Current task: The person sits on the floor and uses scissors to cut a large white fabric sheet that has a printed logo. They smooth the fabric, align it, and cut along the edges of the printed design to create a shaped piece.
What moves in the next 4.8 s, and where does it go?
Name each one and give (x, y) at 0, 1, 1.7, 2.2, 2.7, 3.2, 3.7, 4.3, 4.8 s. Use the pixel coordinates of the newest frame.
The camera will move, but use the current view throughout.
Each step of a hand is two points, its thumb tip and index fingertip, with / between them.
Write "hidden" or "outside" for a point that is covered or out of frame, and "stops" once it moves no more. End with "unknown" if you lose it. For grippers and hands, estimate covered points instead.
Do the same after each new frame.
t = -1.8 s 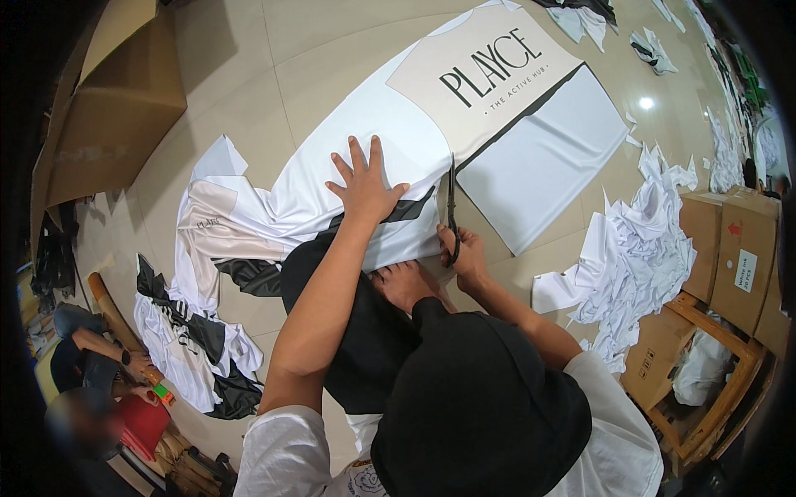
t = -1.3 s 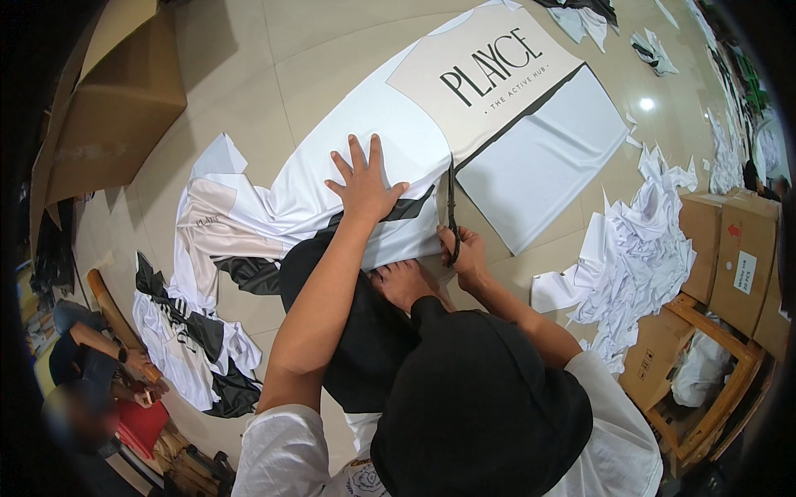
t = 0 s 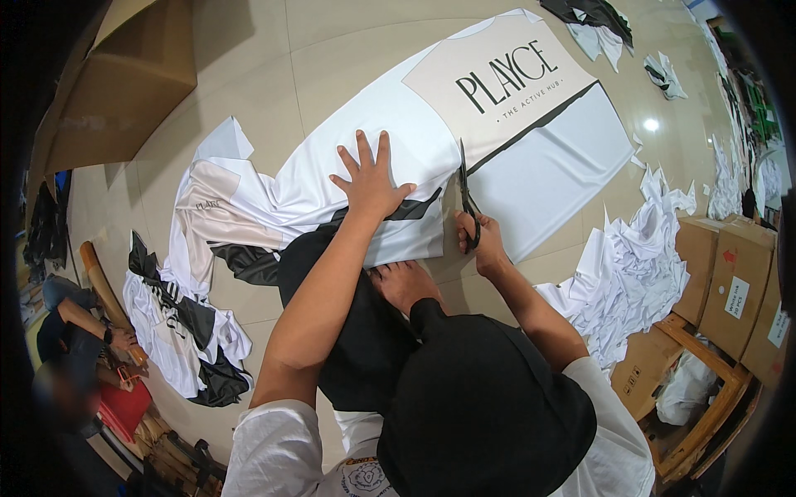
black scissors: (466, 196) (471, 194) (476, 178) (475, 177) (477, 178) (475, 162) (475, 161) (473, 150) (469, 143)
right hand: (457, 214)/(460, 225) (465, 218)/(471, 227) (476, 197)/(485, 212) (474, 198)/(486, 211) (476, 199)/(487, 212) (474, 179)/(488, 190) (475, 181)/(490, 190) (473, 168)/(489, 179) (471, 163)/(488, 171)

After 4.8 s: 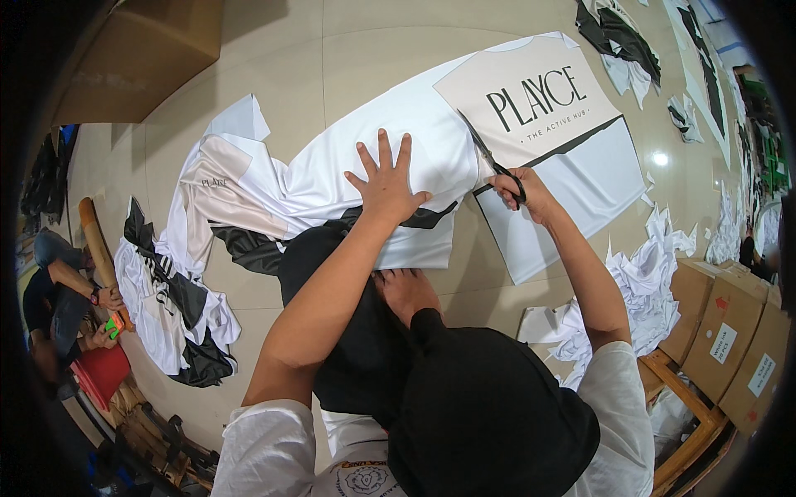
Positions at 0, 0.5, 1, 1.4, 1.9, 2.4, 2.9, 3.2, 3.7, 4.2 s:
black scissors: (490, 159) (491, 162) (483, 145) (481, 143) (481, 138) (474, 127) (473, 127) (469, 122) (468, 119) (465, 115)
right hand: (489, 179)/(505, 189) (489, 183)/(504, 192) (482, 163)/(499, 174) (483, 163)/(500, 174) (480, 157)/(496, 168) (476, 147)/(490, 157) (474, 148)/(491, 158) (469, 140)/(485, 150) (470, 138)/(486, 147) (464, 132)/(484, 143)

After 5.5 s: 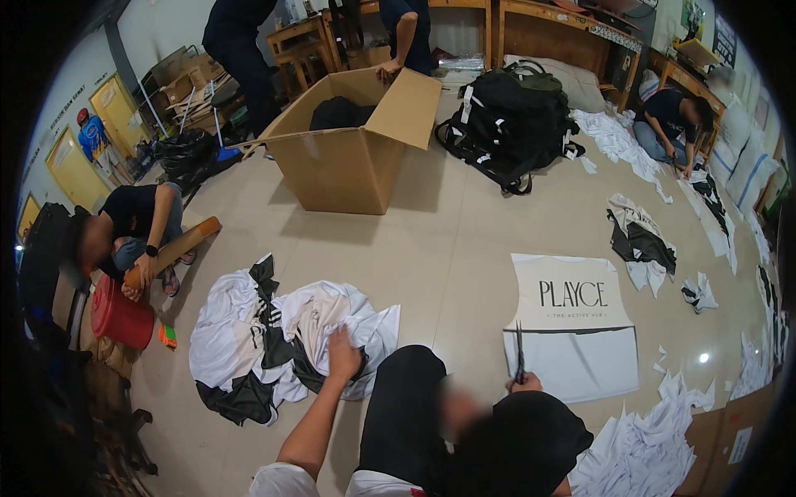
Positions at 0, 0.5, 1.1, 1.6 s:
black scissors: (520, 358) (535, 336) (553, 369) (527, 380)
PLAYCE logo fabric panel: (572, 328) (536, 313) (521, 315) (481, 289)
left hand: (359, 348)/(353, 325) (486, 348)/(465, 330) (462, 330)/(458, 327) (429, 335)/(423, 302)
right hand: (514, 380)/(519, 379) (517, 355)/(522, 358) (449, 405)/(452, 394) (449, 401)/(450, 392)

